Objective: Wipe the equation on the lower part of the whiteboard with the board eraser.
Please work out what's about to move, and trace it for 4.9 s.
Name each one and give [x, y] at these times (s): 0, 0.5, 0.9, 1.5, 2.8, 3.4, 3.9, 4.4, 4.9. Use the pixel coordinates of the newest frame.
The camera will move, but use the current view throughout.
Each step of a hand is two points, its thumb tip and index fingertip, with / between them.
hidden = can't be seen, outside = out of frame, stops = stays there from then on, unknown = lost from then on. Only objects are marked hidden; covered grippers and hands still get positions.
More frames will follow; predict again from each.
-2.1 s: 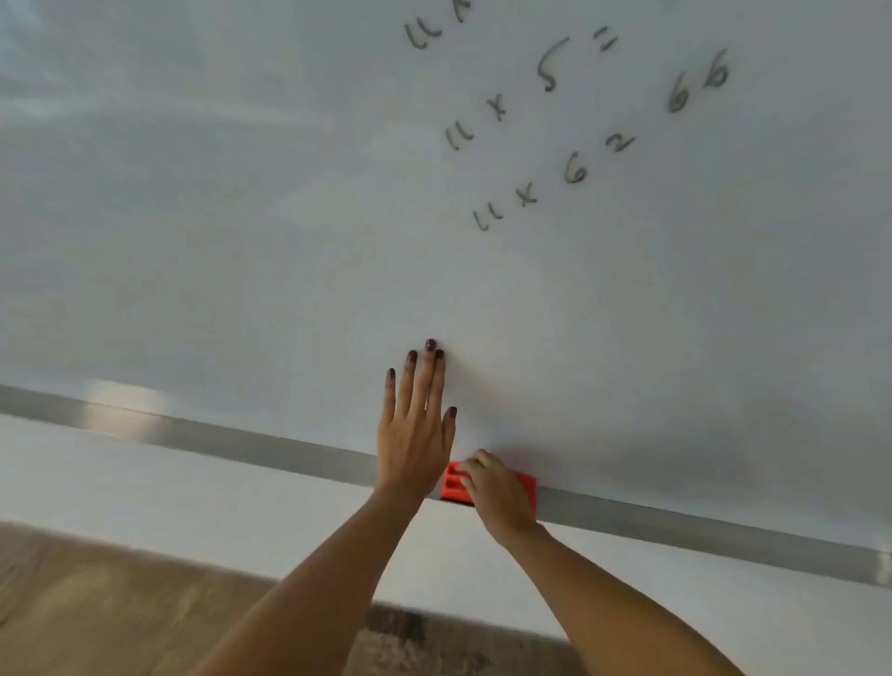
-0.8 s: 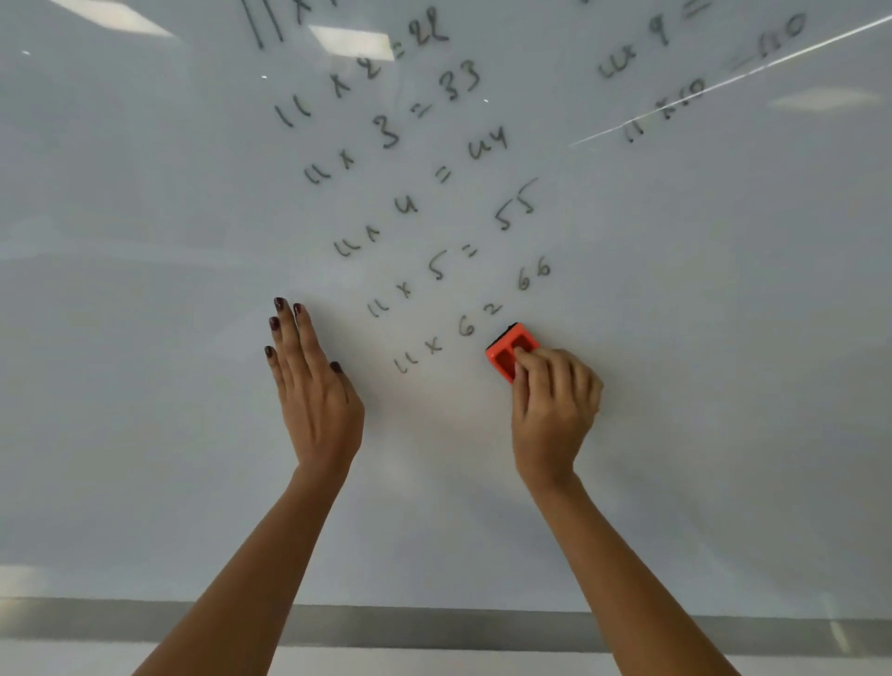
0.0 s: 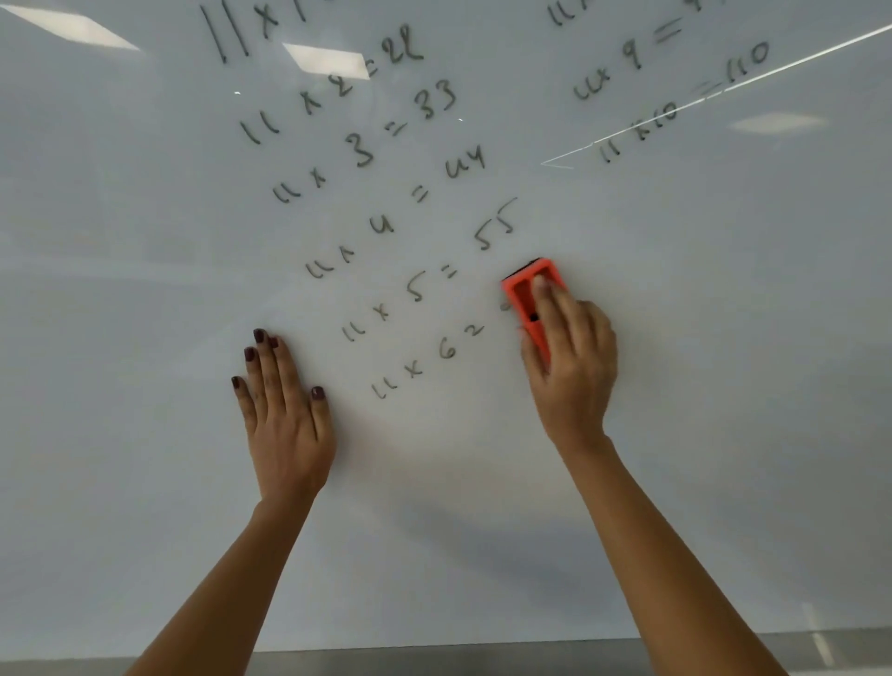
red-orange board eraser: [551, 318] [562, 321] [485, 362] [452, 393] [365, 381] [487, 287] [509, 272] [519, 229] [506, 190]
right hand: [529, 320]/[551, 281] [538, 318]/[572, 284] [464, 367]/[481, 329] [437, 398]/[441, 364] [355, 378]/[333, 345] [461, 293]/[482, 254] [485, 279]/[502, 233] [493, 236]/[517, 184] [477, 194]/[508, 137]

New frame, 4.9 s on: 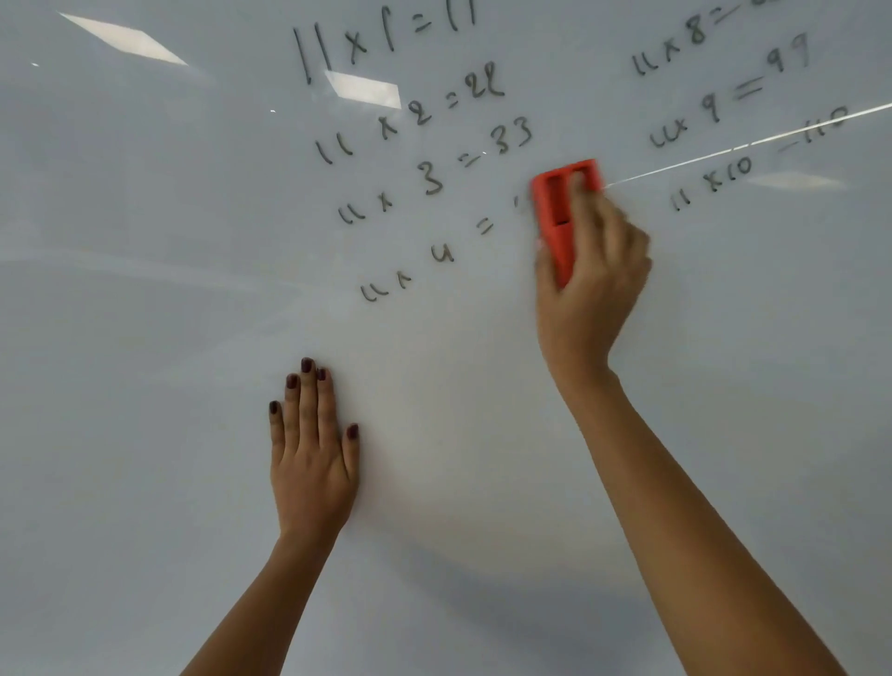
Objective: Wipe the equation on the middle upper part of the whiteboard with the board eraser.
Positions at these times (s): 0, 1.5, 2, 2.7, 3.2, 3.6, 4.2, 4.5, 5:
red-orange board eraser: [577, 230] [429, 304] [576, 167] [569, 161] [465, 208] [440, 223] [524, 171] [548, 109] [560, 134]
left hand: [343, 419]/[308, 368] [343, 422]/[308, 373] [343, 422]/[312, 372] [342, 425]/[310, 375] [339, 430]/[309, 379] [339, 392]/[290, 348] [332, 292]/[286, 237] stops
right hand: [545, 231]/[584, 178] [406, 310]/[419, 261] [545, 165]/[598, 114] [542, 156]/[593, 105] [438, 219]/[463, 163] [420, 231]/[422, 177] [495, 180]/[512, 111] [517, 107]/[561, 40] [535, 123]/[580, 73]

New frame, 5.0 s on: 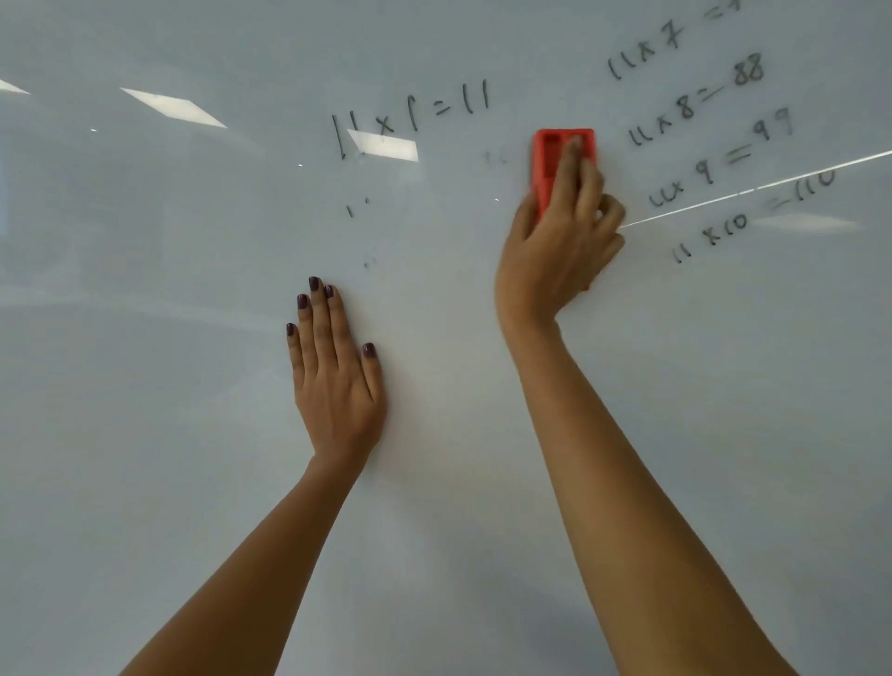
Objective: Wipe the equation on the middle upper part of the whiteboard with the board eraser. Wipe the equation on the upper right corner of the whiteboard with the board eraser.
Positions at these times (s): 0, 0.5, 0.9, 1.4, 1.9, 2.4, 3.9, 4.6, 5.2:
red-orange board eraser: [564, 198] [491, 190] [455, 218] [508, 190] [365, 160] [475, 96] [671, 280] [682, 250] [702, 236]
left hand: [355, 341]/[319, 292] [357, 344]/[321, 293] [356, 343]/[321, 294] [355, 345]/[319, 296] [354, 346]/[320, 296] [355, 347]/[320, 296] [510, 311]/[487, 249] stops
right hand: [542, 189]/[581, 147] [468, 190]/[495, 141] [430, 228]/[443, 179] [485, 191]/[510, 142] [341, 169]/[337, 109] [453, 94]/[483, 37] [652, 295]/[650, 254] [666, 266]/[663, 224] [681, 253]/[692, 205]

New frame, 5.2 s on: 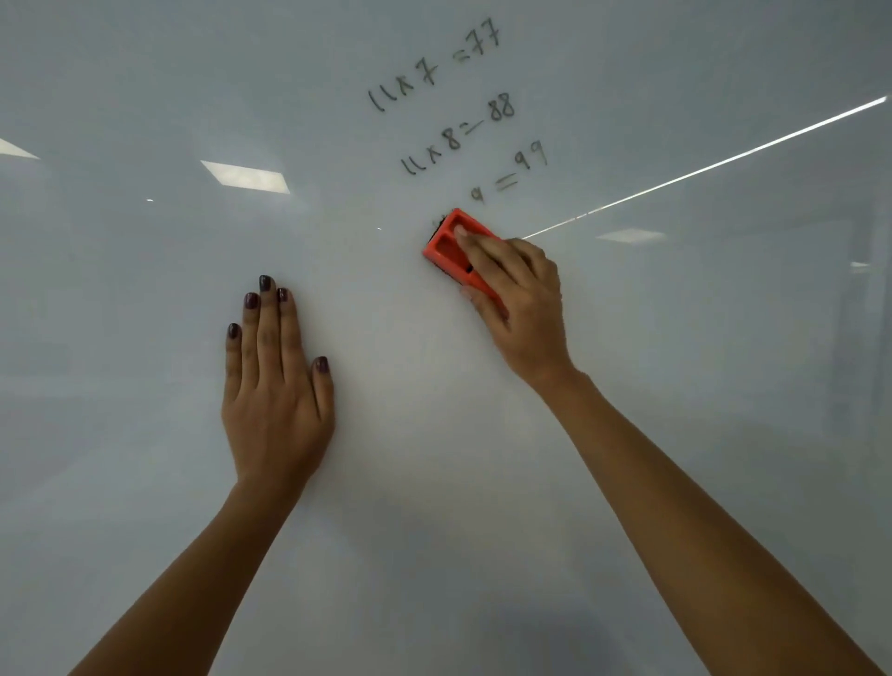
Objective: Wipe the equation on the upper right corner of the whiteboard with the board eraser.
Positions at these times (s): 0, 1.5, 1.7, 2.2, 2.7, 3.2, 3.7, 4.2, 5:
red-orange board eraser: [482, 261] [505, 161] [520, 130] [505, 147] [515, 162] [498, 116] [412, 89] [521, 37] [516, 240]
right hand: [467, 277]/[468, 232] [486, 167]/[507, 116] [497, 121]/[530, 73] [485, 148]/[509, 101] [496, 166]/[518, 119] [478, 128]/[497, 83] [385, 111]/[380, 72] [497, 31]/outside [490, 237]/[506, 210]

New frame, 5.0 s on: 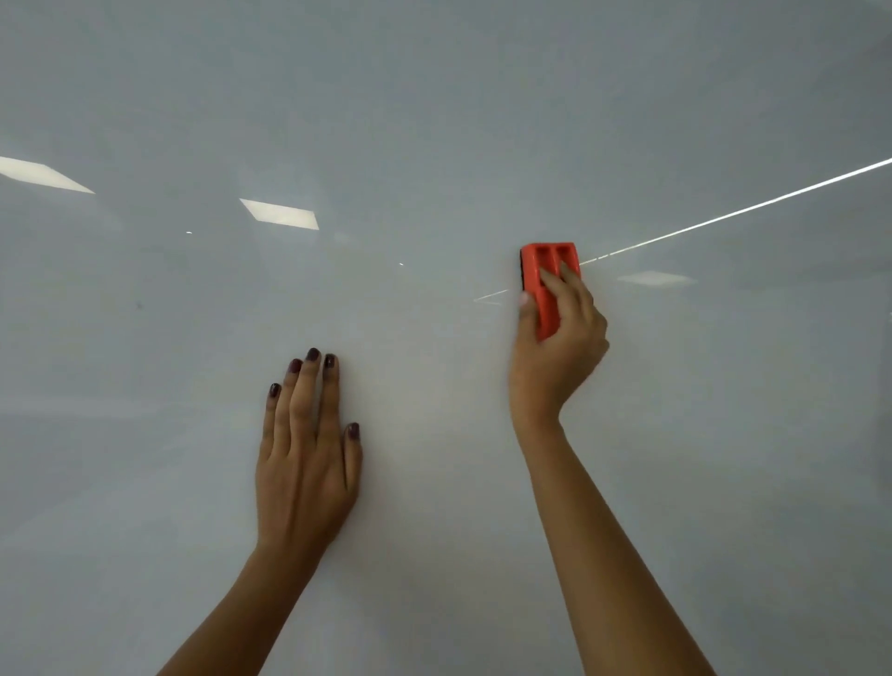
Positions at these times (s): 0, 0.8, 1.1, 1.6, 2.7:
red-orange board eraser: [552, 300] [300, 258] [170, 386] [271, 589] outside
left hand: [341, 419]/[317, 358] [270, 532]/[239, 468] [256, 565]/[202, 505] [148, 667]/[112, 591] outside/[107, 628]
right hand: [527, 296]/[543, 271] [266, 279]/[259, 244] [145, 407]/[114, 388] [250, 611]/[207, 592] outside

